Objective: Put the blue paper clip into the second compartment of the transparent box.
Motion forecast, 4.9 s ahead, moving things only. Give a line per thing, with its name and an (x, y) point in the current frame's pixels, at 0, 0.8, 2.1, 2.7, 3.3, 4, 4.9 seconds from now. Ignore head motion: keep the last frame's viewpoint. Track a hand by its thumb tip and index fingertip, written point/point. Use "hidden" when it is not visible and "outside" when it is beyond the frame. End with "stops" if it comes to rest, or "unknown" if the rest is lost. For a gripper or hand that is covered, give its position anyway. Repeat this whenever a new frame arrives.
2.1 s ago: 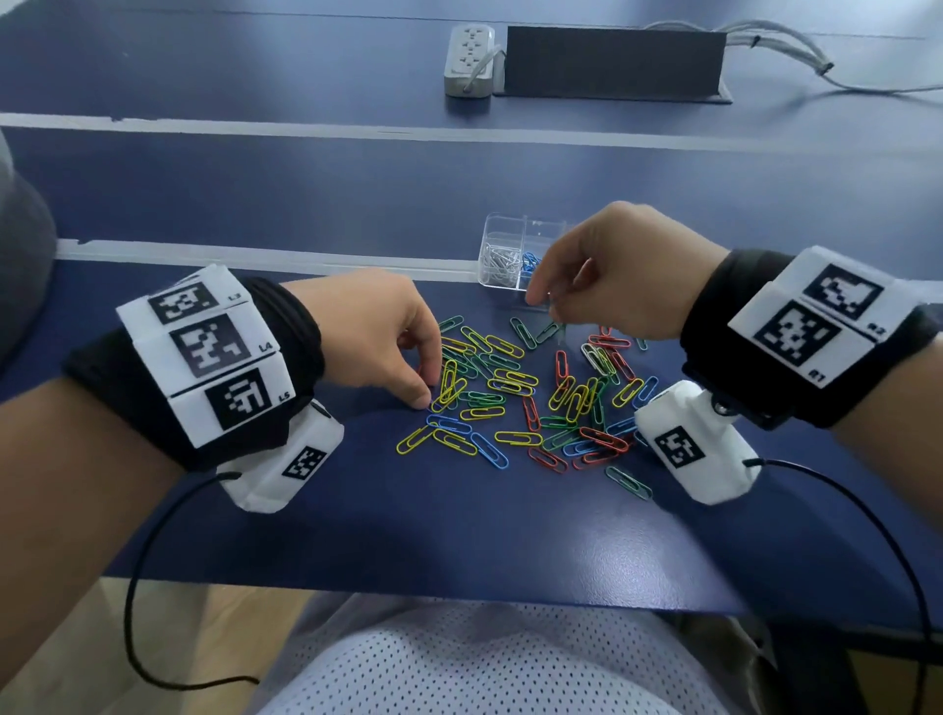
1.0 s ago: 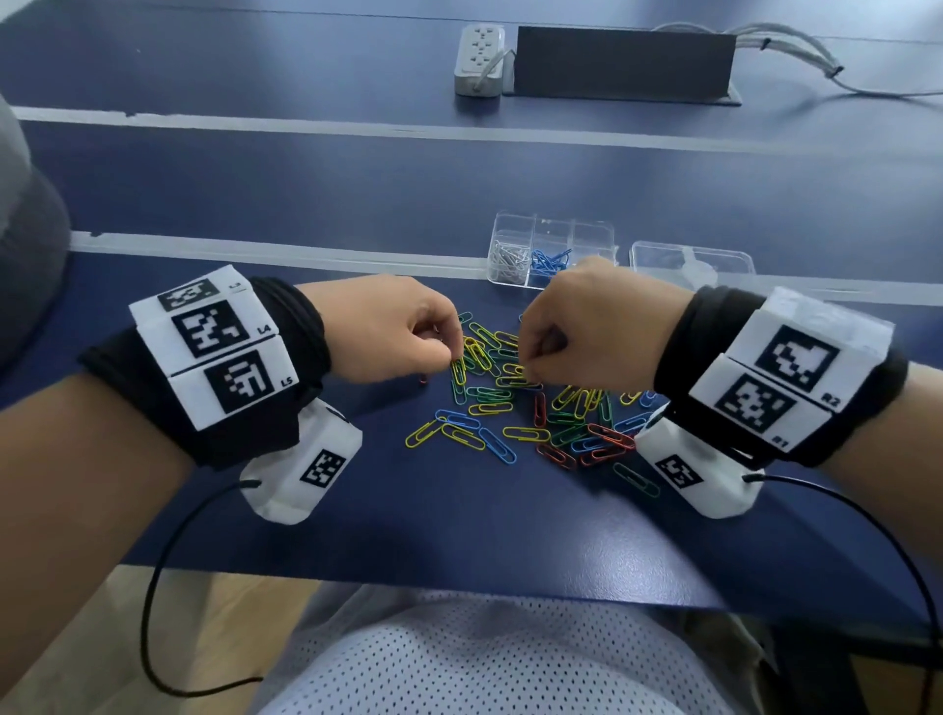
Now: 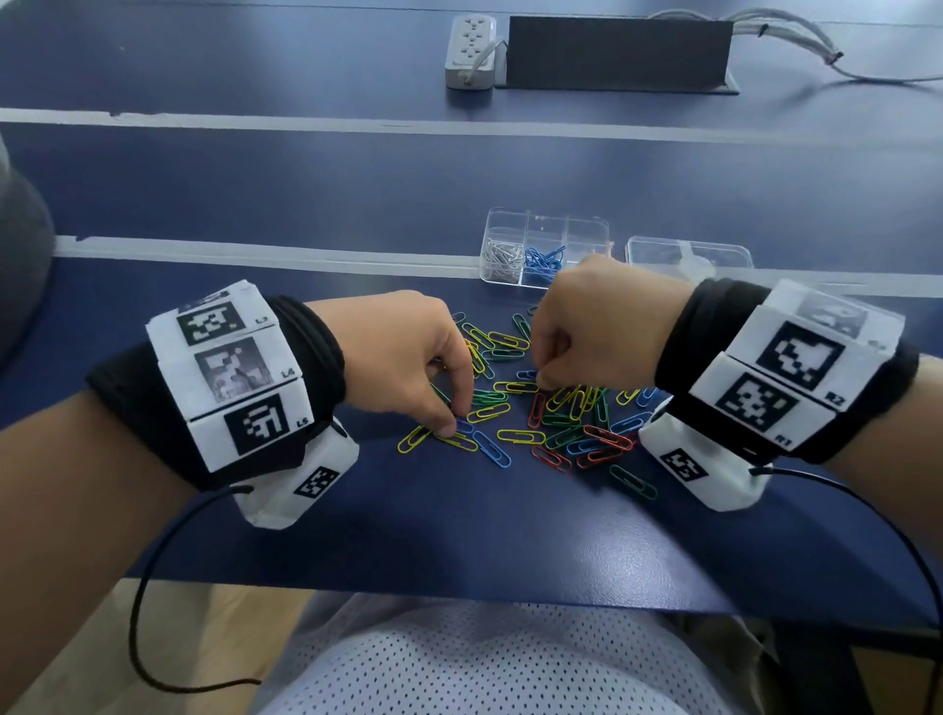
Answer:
blue paper clip: (460, 425) (477, 363) hidden hidden hidden hidden hidden
blue paper clip: (647, 395) (651, 393) (681, 380) (570, 211) (574, 210) (579, 208) hidden
left hand: (468, 430)/(470, 416) (491, 368)/(504, 352) (553, 214)/(583, 218) (507, 209)/(529, 211) (513, 283)/(512, 284) (544, 232)/(547, 206) (501, 459)/(507, 437)
right hand: (533, 370)/(539, 375) (646, 371)/(653, 373) (676, 382)/(647, 382) (573, 185)/(546, 195) (582, 205)/(572, 211) (574, 207)/(581, 214) (597, 313)/(599, 319)

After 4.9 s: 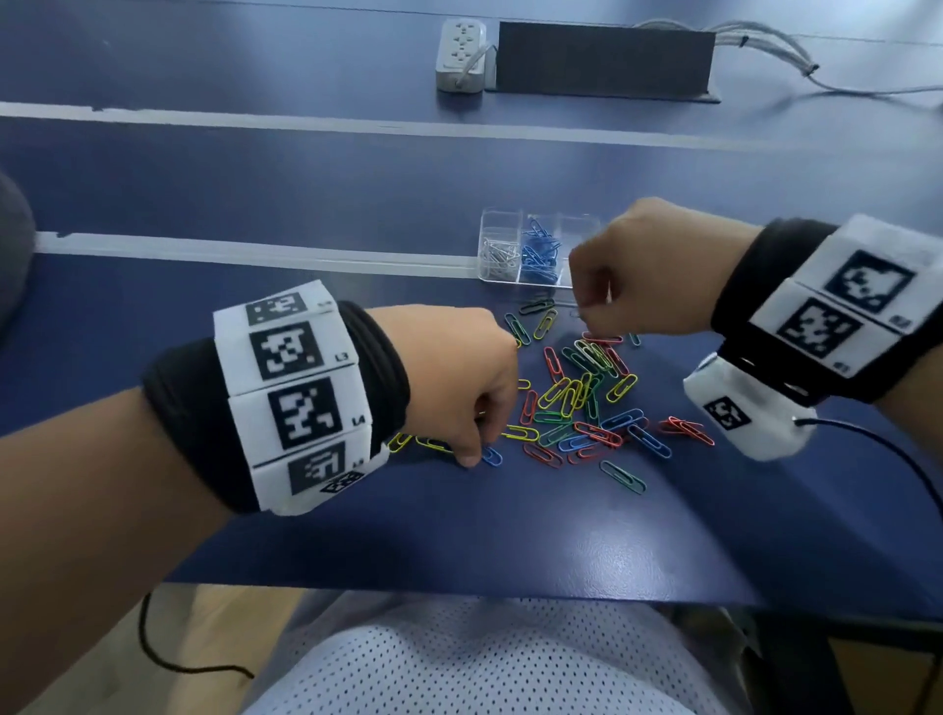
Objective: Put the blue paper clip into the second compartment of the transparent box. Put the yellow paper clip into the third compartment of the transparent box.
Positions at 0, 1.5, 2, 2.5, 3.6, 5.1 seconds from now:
blue paper clip: (650, 441) (666, 428) (673, 395) (543, 205) hidden hidden
left hand: (493, 454)/(499, 433) (578, 411)/(558, 410) (587, 425)/(577, 419) (570, 386)/(553, 376) (534, 217)/(573, 209) (450, 430)/(454, 415)
right hand: (586, 311)/(589, 317) (655, 422)/(628, 412) (664, 406)/(633, 404) (553, 186)/(544, 190) (619, 226)/(591, 227) (559, 258)/(554, 272)

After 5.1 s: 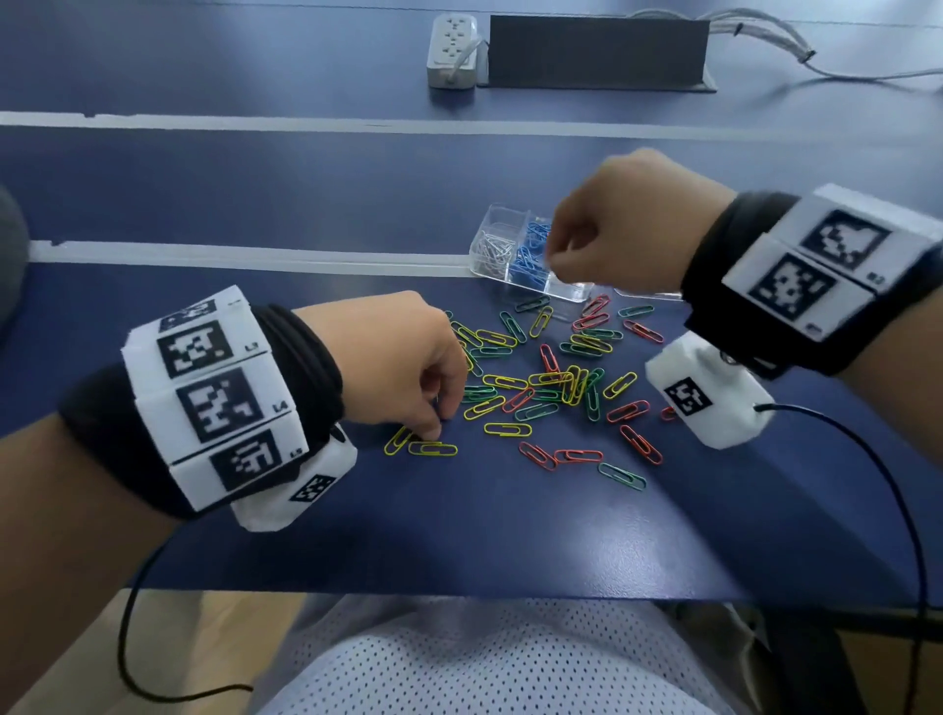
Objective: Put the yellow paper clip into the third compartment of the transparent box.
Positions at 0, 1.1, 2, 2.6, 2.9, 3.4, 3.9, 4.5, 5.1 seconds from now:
transparent compartment box: (532, 254) (523, 272) (535, 250) stops
left hand: (447, 432)/(452, 417) (429, 353)/(444, 355) (416, 323)/(432, 335) (434, 332)/(439, 347) (434, 343)/(432, 332) (438, 341)/(435, 334) (441, 354)/(433, 353) (424, 323)/(444, 344) (407, 443)/(388, 441)
right hand: (554, 256)/(549, 270) (508, 232)/(481, 251) (472, 285)/(473, 313) (465, 307)/(464, 307) (471, 301)/(440, 312) (443, 354)/(460, 333) (470, 330)/(486, 321) (500, 322)/(489, 354) (488, 371)/(473, 380)

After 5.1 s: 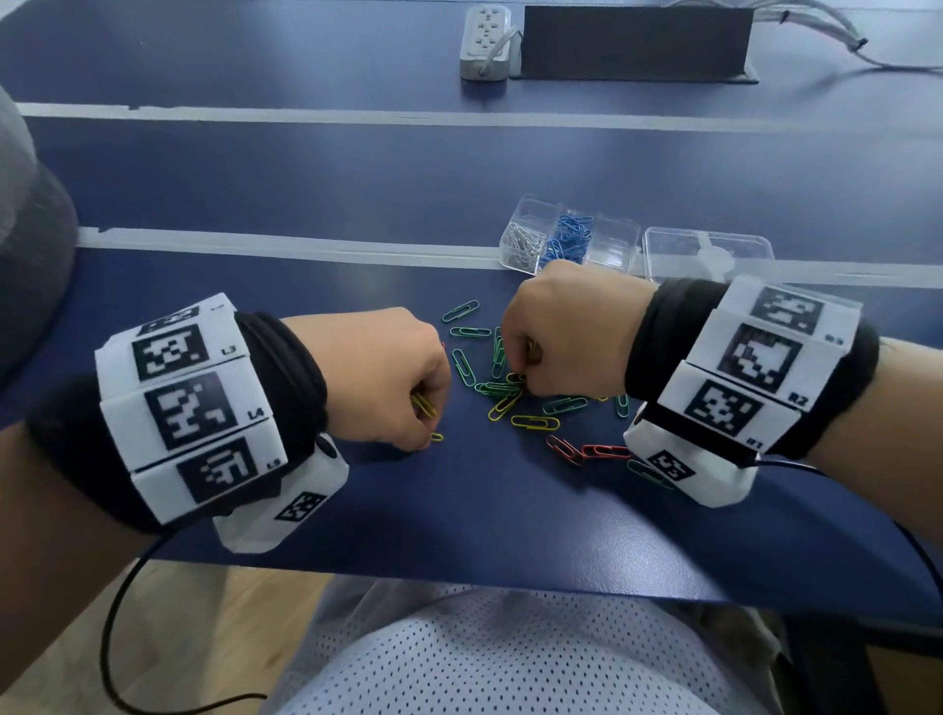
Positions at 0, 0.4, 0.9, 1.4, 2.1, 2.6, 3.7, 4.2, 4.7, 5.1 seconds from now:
yellow paper clip: (432, 433) (472, 295) hidden hidden hidden hidden hidden hidden hidden hidden
left hand: (433, 433)/(416, 429) (473, 310)/(475, 322) (550, 179)/(558, 183) (542, 183)/(575, 175) (509, 235)/(527, 188) (504, 232)/(519, 176) (585, 355)/(580, 357) (560, 279)/(563, 298) (571, 309)/(593, 322) (585, 311)/(574, 311)
right hand: (517, 364)/(501, 372) (508, 349)/(503, 362) (529, 360)/(516, 357) (576, 257)/(558, 268) (529, 204)/(522, 190) (571, 164)/(531, 180) (659, 293)/(667, 325) (620, 269)/(657, 298) (608, 343)/(609, 335) (613, 332)/(618, 331)

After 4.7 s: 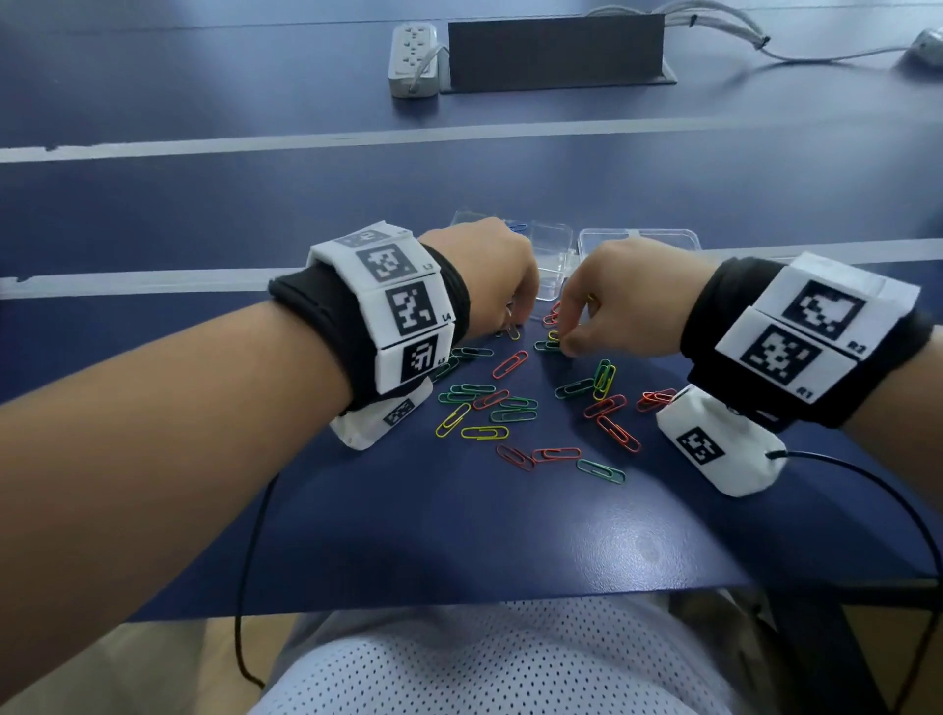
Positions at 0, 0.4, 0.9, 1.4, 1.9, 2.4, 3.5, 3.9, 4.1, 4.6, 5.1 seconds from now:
left hand: (512, 316)/(535, 326) (524, 316)/(513, 317) (499, 345)/(493, 357) (483, 428)/(462, 406) (465, 417)/(443, 419) (472, 392)/(469, 414) (457, 239)/(410, 274) (447, 204)/(440, 209) (459, 198)/(457, 202) (476, 204)/(497, 192) (478, 217)/(496, 189)
right hand: (550, 345)/(552, 338) (555, 334)/(560, 333) (576, 315)/(604, 320) (618, 352)/(623, 380) (599, 371)/(585, 376) (597, 374)/(601, 389) (473, 227)/(480, 220) (449, 205)/(462, 208) (472, 180)/(461, 186) (494, 175)/(471, 165) (498, 172)/(475, 179)

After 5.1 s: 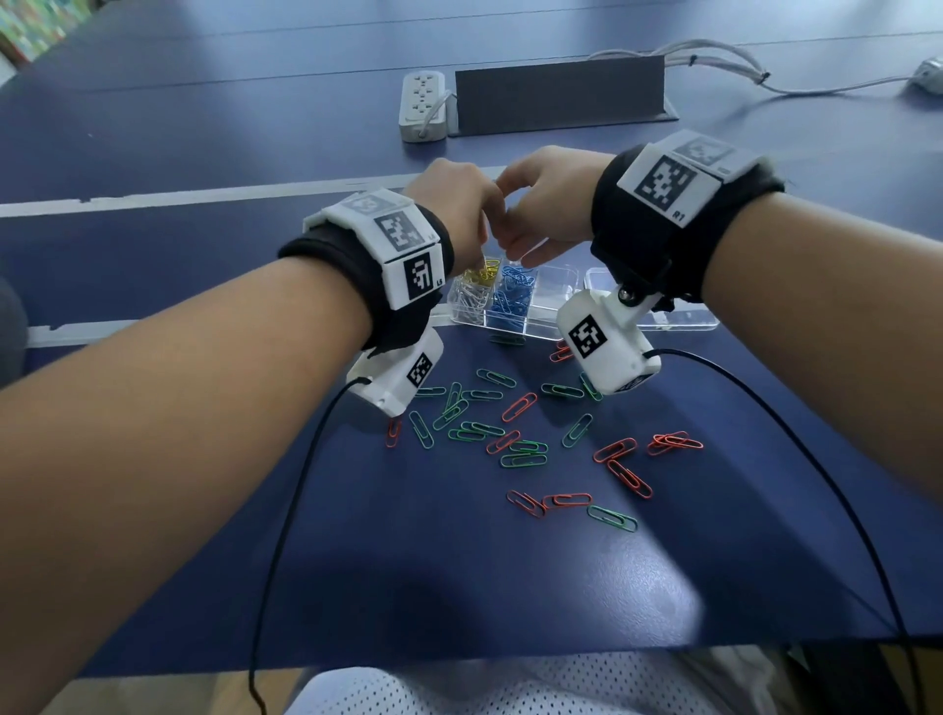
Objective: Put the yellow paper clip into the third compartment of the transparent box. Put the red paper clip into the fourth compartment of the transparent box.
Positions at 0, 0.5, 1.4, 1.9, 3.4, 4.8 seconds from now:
left hand: (486, 262)/(503, 233) (481, 244)/(507, 241) (549, 415)/(522, 393) (536, 383)/(533, 385) (493, 395)/(486, 391) (394, 430)/(394, 428)
right hand: (505, 220)/(483, 225) (523, 224)/(495, 204) (568, 357)/(581, 359) (558, 365)/(574, 369) (600, 346)/(592, 359) (667, 432)/(664, 435)

